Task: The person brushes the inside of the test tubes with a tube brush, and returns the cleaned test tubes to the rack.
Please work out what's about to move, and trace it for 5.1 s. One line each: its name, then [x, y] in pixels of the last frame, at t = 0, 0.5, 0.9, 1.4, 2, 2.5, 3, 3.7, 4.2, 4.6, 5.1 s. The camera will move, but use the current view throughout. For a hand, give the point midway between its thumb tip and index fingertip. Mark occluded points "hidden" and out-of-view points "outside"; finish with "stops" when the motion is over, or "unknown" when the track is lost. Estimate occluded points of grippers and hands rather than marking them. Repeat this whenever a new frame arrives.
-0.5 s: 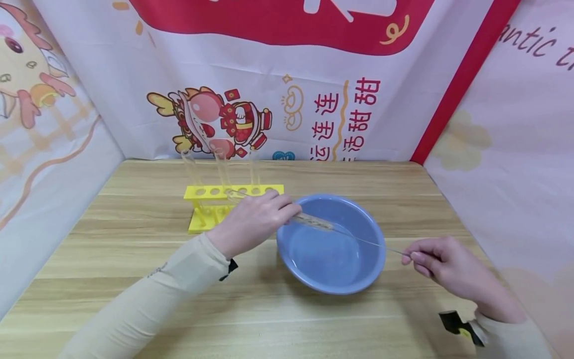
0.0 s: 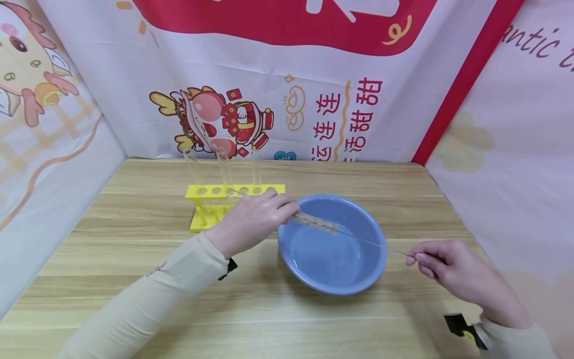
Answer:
clear glass test tube: [280, 210] [274, 217] [279, 218] [285, 221] [294, 223] [300, 222] [301, 224] [297, 227] [292, 221] [289, 219] [282, 214]
wire-handled tube brush: [358, 238] [356, 240] [354, 244] [345, 244] [328, 237] [314, 231] [307, 227] [305, 230] [311, 227] [325, 229] [334, 231]
left hand: [289, 216] [287, 222] [293, 223] [301, 225] [310, 226] [316, 228] [317, 228] [309, 231] [303, 226] [301, 224] [293, 221]
right hand: [406, 259] [418, 249] [416, 259] [400, 263] [390, 264] [377, 259] [370, 251] [372, 242] [376, 246] [382, 251] [384, 253]

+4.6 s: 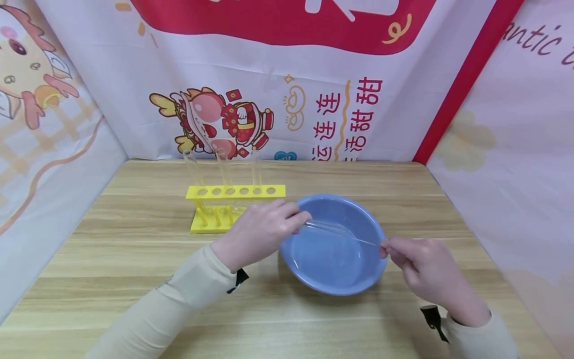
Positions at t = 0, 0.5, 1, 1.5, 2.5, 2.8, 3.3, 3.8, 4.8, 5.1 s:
clear glass test tube: [289, 219] [282, 215] [274, 212] [272, 213] [267, 218] [267, 219] [273, 222] [287, 226] [301, 233] [297, 232]
wire-handled tube brush: [325, 229] [334, 231] [340, 231] [348, 236] [346, 233] [348, 239] [343, 243] [332, 241] [309, 236] [305, 234]
left hand: [301, 225] [293, 222] [288, 218] [285, 218] [279, 222] [281, 224] [288, 225] [302, 229] [315, 236] [311, 237]
right hand: [383, 252] [385, 253] [393, 253] [402, 257] [402, 244] [410, 247] [397, 256] [385, 262] [367, 252] [368, 242]

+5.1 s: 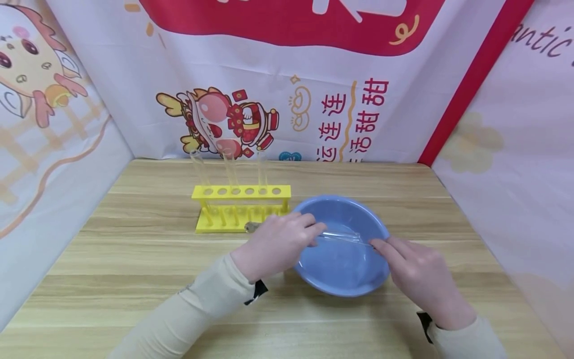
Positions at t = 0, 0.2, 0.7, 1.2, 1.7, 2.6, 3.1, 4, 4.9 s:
clear glass test tube: [303, 232] [303, 233] [300, 231] [294, 228] [288, 224] [281, 220] [274, 218] [269, 218] [277, 209]
wire-handled tube brush: [311, 234] [311, 235] [309, 234] [312, 232] [319, 233] [334, 233] [343, 235] [357, 241] [393, 247]
left hand: [317, 238] [316, 239] [310, 236] [305, 233] [300, 230] [292, 224] [288, 222] [284, 223] [288, 208]
right hand: [375, 243] [376, 242] [374, 241] [375, 248] [378, 250] [387, 253] [394, 255] [407, 259] [449, 270]

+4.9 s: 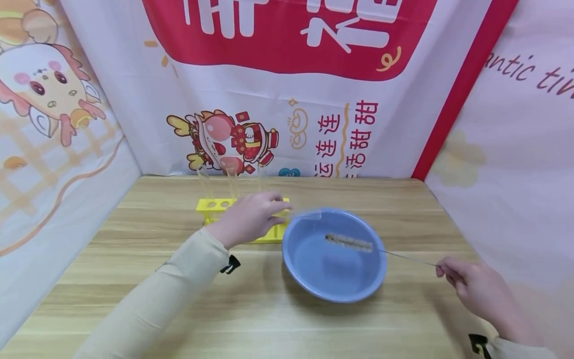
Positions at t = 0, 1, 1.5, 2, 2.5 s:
clear glass test tube: [276, 216] [279, 188] [279, 196] [279, 199] [278, 202]
wire-handled tube brush: [386, 252] [384, 257] [381, 256] [380, 256] [372, 257]
left hand: [286, 216] [282, 171] [276, 178] [277, 177] [278, 166]
right hand: [438, 273] [435, 275] [431, 272] [430, 271] [421, 269]

